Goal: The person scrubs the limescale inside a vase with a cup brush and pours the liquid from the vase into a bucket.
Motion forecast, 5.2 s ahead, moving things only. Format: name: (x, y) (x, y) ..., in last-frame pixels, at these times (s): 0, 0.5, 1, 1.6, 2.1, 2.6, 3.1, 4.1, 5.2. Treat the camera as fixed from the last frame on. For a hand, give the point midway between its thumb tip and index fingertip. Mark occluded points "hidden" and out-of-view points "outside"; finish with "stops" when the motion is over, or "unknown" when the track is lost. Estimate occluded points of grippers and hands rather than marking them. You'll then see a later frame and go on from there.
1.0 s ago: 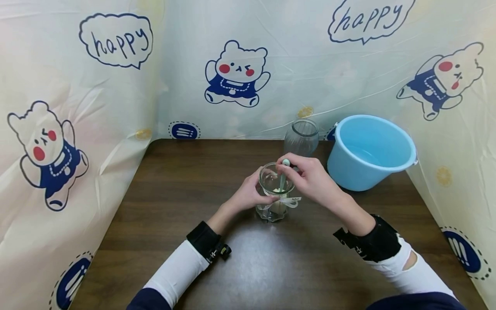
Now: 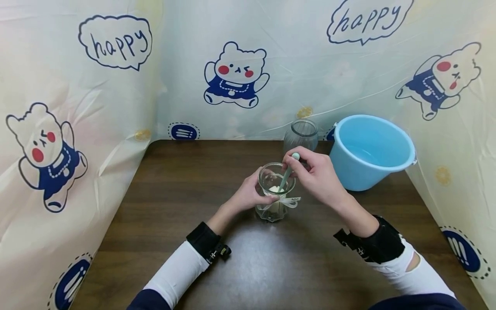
green-handled sponge cup brush: (284, 182) (281, 185) (280, 183) (278, 180) (282, 173) (287, 167) (287, 164) (280, 173) (276, 168)
right hand: (276, 163) (275, 166) (278, 164) (273, 163) (283, 155) (290, 144) (288, 136) (275, 153) (266, 148)

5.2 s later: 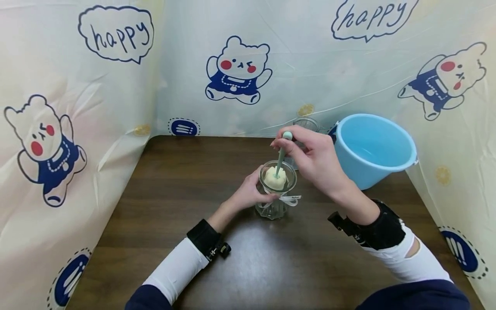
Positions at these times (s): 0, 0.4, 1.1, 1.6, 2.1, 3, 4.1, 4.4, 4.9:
green-handled sponge cup brush: (279, 165) (285, 162) (290, 162) (289, 166) (286, 166) (281, 168) (293, 173) (290, 178) (287, 179)
right hand: (269, 144) (278, 137) (291, 134) (288, 145) unknown

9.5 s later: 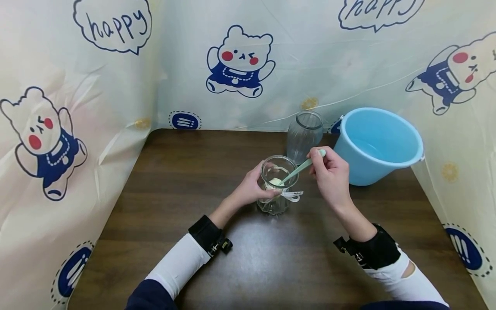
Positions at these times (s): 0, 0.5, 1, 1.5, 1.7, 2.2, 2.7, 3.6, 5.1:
green-handled sponge cup brush: (291, 175) (292, 173) (290, 173) (284, 175) (286, 172) (283, 176) (280, 181) (284, 176) (281, 179)
right hand: (303, 153) (305, 151) (300, 150) (288, 154) (289, 151) (283, 154) (277, 161) (278, 157) (270, 165)

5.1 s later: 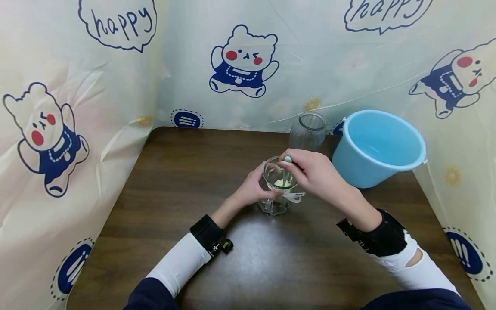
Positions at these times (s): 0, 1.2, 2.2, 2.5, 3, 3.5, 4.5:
green-handled sponge cup brush: (284, 180) (282, 178) (284, 179) (282, 182) (283, 183) (289, 177) (365, 183)
right hand: (273, 166) (279, 162) (280, 162) (275, 169) (278, 169) (287, 155) (373, 138)

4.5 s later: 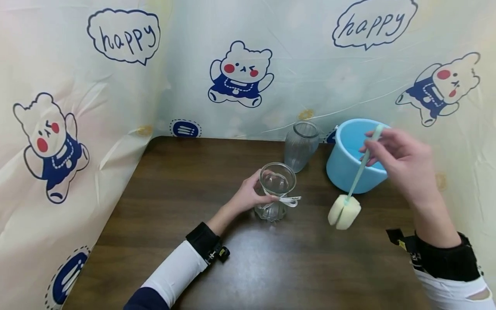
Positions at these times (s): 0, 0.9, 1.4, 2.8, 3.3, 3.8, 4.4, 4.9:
green-handled sponge cup brush: (356, 183) (348, 231) (347, 239) (348, 244) (353, 247) stops
clear glass vase with white ribbon: (274, 193) (274, 193) (274, 193) (274, 193) (274, 193) (275, 195) (274, 195) (294, 192)
left hand: (269, 186) (270, 186) (269, 186) (269, 188) (264, 186) (239, 180) (230, 181) (230, 184)
right hand: (361, 142) (321, 194) (314, 204) (312, 201) (293, 193) (275, 187) (266, 187) (287, 183)

